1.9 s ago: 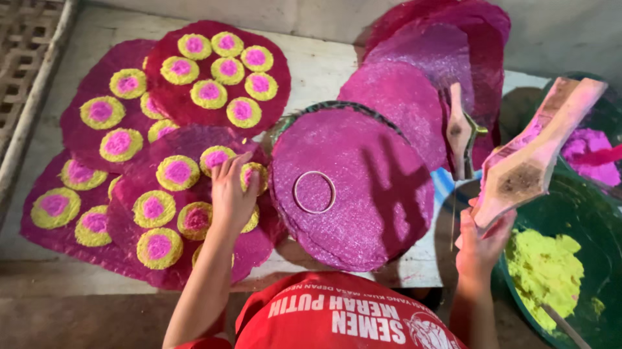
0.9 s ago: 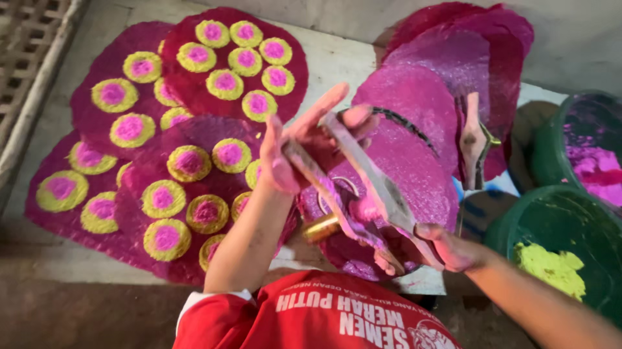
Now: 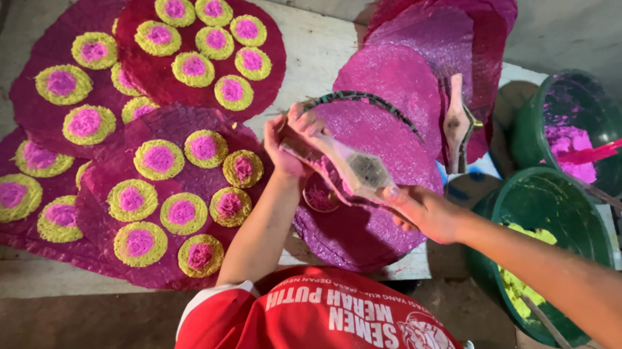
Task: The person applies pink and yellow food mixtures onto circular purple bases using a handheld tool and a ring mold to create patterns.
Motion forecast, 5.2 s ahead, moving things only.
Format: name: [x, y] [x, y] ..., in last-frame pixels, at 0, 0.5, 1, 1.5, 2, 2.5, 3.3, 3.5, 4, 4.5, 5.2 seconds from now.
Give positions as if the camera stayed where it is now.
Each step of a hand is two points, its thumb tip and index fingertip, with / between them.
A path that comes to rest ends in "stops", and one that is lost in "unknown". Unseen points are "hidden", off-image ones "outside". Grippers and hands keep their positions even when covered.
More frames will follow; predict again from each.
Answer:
pink-stained wooden dough press: [358, 174] [342, 173] [379, 152] [426, 143] [416, 139] [347, 122] [344, 119] [346, 124] [360, 113] [390, 110] [483, 194]
thin white ring mold: [322, 193] [322, 193] [322, 193] [329, 181] [326, 143] [327, 147] [327, 147] [327, 147] [327, 147] [326, 148] [337, 144]
left hand: [276, 115]/[291, 124] [254, 103]/[273, 118] [302, 108]/[321, 116] [327, 205]/[313, 142] [342, 134]/[311, 68] [250, 58]/[291, 67] [257, 49]/[288, 71] [263, 62]/[291, 83] [284, 54]/[330, 72] [322, 130]/[307, 100] [345, 165]/[332, 107]
right hand: [386, 190]/[393, 218] [372, 192]/[356, 205] [413, 177]/[395, 190] [466, 184]/[408, 178] [451, 173]/[402, 174] [374, 130]/[375, 161] [365, 129]/[358, 139] [371, 133]/[366, 154] [389, 127]/[375, 135] [409, 132]/[390, 146] [486, 227]/[443, 214]

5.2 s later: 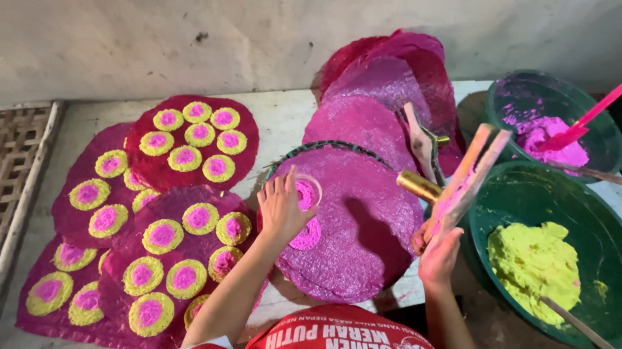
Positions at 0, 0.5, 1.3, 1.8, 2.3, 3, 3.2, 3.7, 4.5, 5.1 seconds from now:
pink-stained wooden dough press: [455, 202] [388, 261] [489, 224] [556, 200] [433, 204] [431, 198] [432, 168] [467, 191] [283, 210] [283, 168]
thin white ring mold: [304, 193] [377, 222] stops
flat wooden spatula: [589, 173] [589, 173] [589, 173] [567, 159] [549, 148] [560, 161] outside [580, 194] [421, 203] [362, 201]
left hand: [318, 209]/[291, 164] [373, 274]/[370, 217] [437, 227]/[423, 194] [507, 242]/[515, 239] [446, 228]/[444, 226] [448, 218]/[439, 206] [450, 191]/[440, 177] [488, 214]/[476, 186] [297, 205]/[278, 187] [284, 173]/[269, 161]
right hand: [467, 233]/[429, 232] [409, 296]/[419, 274] [605, 330]/[602, 314] outside [559, 153]/[549, 145] [556, 162]/[565, 165] outside [557, 214]/[534, 200] [465, 210]/[432, 188] [363, 202]/[351, 184]

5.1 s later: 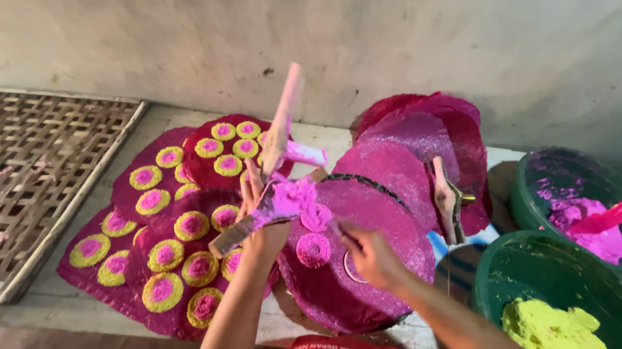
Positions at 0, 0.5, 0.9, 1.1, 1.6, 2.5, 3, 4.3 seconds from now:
pink-stained wooden dough press: [280, 189] [298, 206] [284, 232] [305, 231] [314, 232] [407, 192] [407, 168] [375, 276]
flat wooden spatula: [340, 231] [367, 207] [386, 235] [372, 239] [395, 249] [468, 220] outside hidden
left hand: [280, 194]/[269, 180] [307, 215]/[299, 187] [306, 251]/[310, 222] [318, 245]/[318, 220] [326, 243]/[326, 212] [422, 202]/[387, 151] [414, 197]/[410, 183] [359, 302]/[350, 279]
right hand: [343, 234]/[335, 215] [362, 226]/[340, 214] [380, 252]/[363, 232] [338, 250]/[335, 237] [363, 256]/[357, 241] [476, 242]/[468, 227] outside [410, 312]/[373, 266]

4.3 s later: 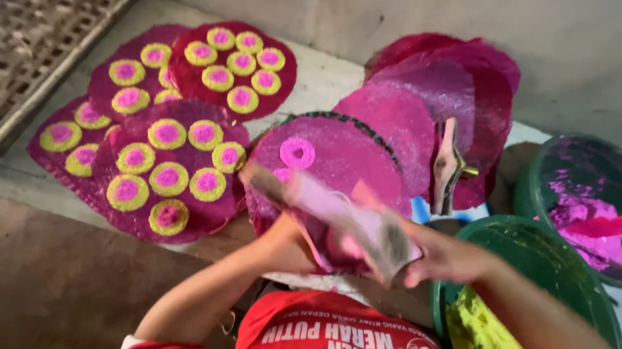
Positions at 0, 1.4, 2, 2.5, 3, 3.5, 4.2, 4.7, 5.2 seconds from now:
pink-stained wooden dough press: [364, 238] [333, 189] [332, 181] [315, 190] [302, 180] [320, 173] [356, 162] [382, 176] [413, 198]
thin white ring mold: [290, 202] [290, 202] [290, 202] [290, 202] [290, 202] [290, 202] [290, 202] [299, 207] [341, 220]
left hand: [339, 260]/[337, 234] [228, 144]/[268, 131] [244, 156]/[252, 143] [232, 151]/[242, 157] [218, 132]/[236, 135] [235, 125]/[253, 126] [289, 205]/[264, 173] [312, 226]/[278, 187] [350, 248]/[324, 191]
right hand: [390, 283]/[365, 227] [382, 216]/[348, 225] [369, 189]/[361, 224] [350, 196]/[355, 230] [332, 191]/[342, 215] [349, 184]/[358, 207] [383, 181]/[355, 191] [413, 203]/[376, 210] [451, 234]/[407, 233]

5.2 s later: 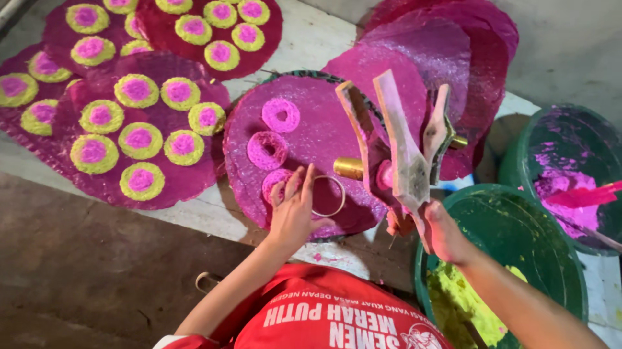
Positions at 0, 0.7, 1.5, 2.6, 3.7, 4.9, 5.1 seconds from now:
pink-stained wooden dough press: [400, 174] [344, 178] [333, 176] [388, 155] [402, 88] [381, 98] [381, 98]
yellow-stained wooden dough press: [438, 134] [438, 134] [438, 134] [438, 134] [438, 134] [279, 231] [183, 251]
thin white ring mold: [326, 196] [325, 201] [325, 201] [325, 201] [262, 166] [304, 144] [304, 144]
round pink dough piece: hidden hidden [322, 202] [322, 202] [322, 202] [322, 202] [308, 205]
left hand: [333, 224]/[308, 165] [251, 129]/[273, 138] [239, 127]/[264, 140] [320, 209]/[314, 169] [279, 190]/[229, 139] [282, 205]/[282, 181] [192, 219]/[190, 206]
right hand: [437, 212]/[393, 209] [375, 178]/[385, 211] [357, 181]/[374, 209] [420, 170]/[398, 192] [397, 109]/[418, 110] [365, 193]/[339, 171] [307, 226]/[304, 186]

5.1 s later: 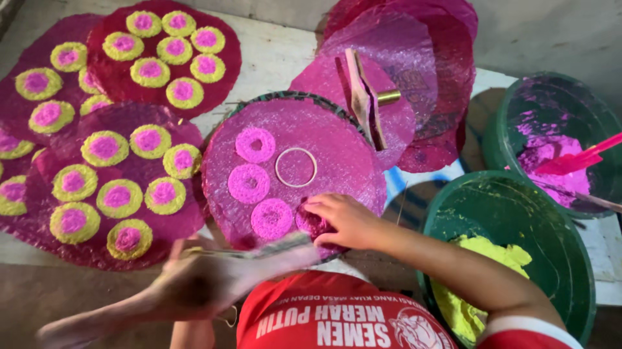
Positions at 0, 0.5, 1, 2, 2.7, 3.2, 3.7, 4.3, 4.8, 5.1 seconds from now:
yellow-stained wooden dough press: [199, 284] [150, 302] [261, 228] [292, 160] [281, 156] [299, 153] [350, 133] [326, 255] [293, 218] [271, 194]
round pink dough piece: [312, 219] [334, 203] [608, 136] hidden hidden hidden hidden hidden hidden hidden
left hand: [199, 260]/[195, 247] [143, 269]/[131, 269] [294, 178]/[267, 155] [196, 149]/[215, 161] [193, 142]/[209, 154] [264, 200]/[240, 173] [254, 232]/[264, 199] [311, 285]/[328, 255] [308, 278]/[308, 277] [279, 236]/[295, 221]
right hand: [315, 243]/[304, 203] [333, 215]/[334, 204] outside [322, 164]/[342, 188] [297, 172]/[307, 168] [325, 169]/[325, 180] [375, 170]/[355, 180] [374, 288]/[370, 265] [407, 281]/[407, 268] [491, 314]/[496, 300]

